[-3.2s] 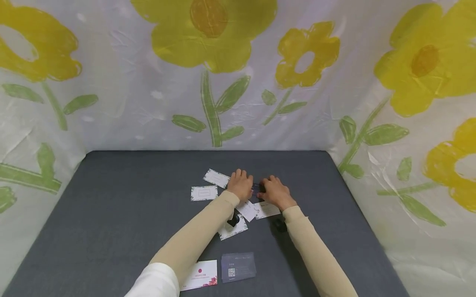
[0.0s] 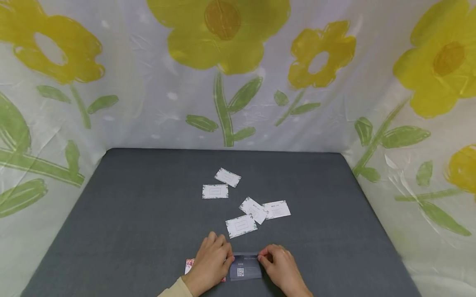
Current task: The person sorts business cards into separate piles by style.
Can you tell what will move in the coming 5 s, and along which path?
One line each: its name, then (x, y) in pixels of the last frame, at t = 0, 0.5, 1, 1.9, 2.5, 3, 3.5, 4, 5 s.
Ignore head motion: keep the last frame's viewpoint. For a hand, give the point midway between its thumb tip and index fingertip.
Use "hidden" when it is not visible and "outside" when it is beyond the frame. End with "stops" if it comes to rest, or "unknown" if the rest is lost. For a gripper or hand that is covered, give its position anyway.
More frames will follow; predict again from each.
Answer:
white business card with leafy border: (241, 226) (241, 226) (241, 226) (241, 229) (256, 224) (287, 258) (287, 263) (285, 264) (280, 266)
left hand: (228, 258) (228, 256) (230, 247) (228, 225) (243, 220) (271, 249) (272, 254) (272, 254) (245, 202)
right hand: (253, 257) (253, 257) (253, 243) (245, 222) (260, 218) (290, 246) (290, 255) (288, 258) (258, 213)

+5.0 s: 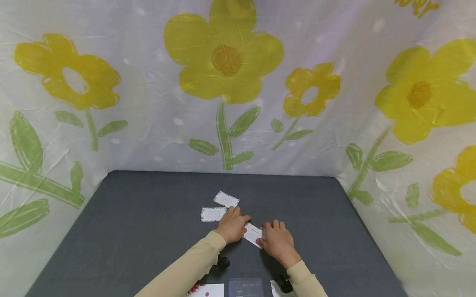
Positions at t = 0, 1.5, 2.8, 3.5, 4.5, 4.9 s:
white business card with leafy border: (254, 235) (290, 288) stops
left hand: (243, 222) (276, 279) (272, 280) (277, 272) (269, 230) (271, 230)
right hand: (257, 234) (293, 275) (289, 278) (284, 266) (278, 225) (283, 225)

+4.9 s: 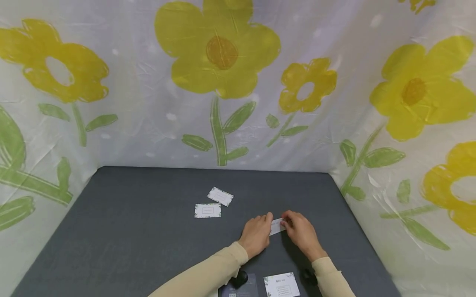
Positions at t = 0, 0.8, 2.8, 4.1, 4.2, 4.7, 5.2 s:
white business card with leafy border: (277, 226) (290, 285) (271, 290) stops
white business card with leafy border: (207, 210) (207, 210) (207, 210) (206, 213) (206, 216) (218, 236) (247, 238)
left hand: (265, 226) (278, 279) (268, 269) (197, 210) (197, 213) (209, 232) (234, 234)
right hand: (277, 221) (292, 274) (278, 257) (206, 208) (208, 212) (220, 234) (249, 232)

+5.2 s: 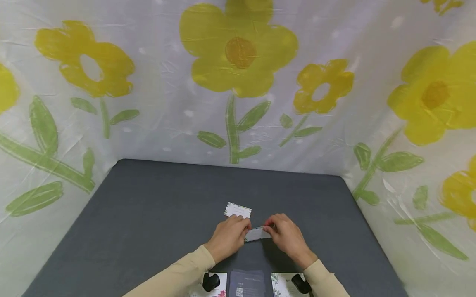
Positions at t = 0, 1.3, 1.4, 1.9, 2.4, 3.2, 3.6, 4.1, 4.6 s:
white business card with leafy border: (257, 234) (293, 285) stops
white business card with leafy border: (238, 211) (238, 211) (238, 211) (238, 211) (238, 211) (238, 211) (256, 205) (287, 255) (292, 284)
left hand: (244, 230) (272, 273) (273, 274) (276, 272) (258, 236) (228, 206) (240, 204) (269, 253) (273, 279)
right hand: (259, 229) (292, 273) (292, 273) (293, 274) (284, 247) (240, 212) (257, 199) (287, 243) (292, 270)

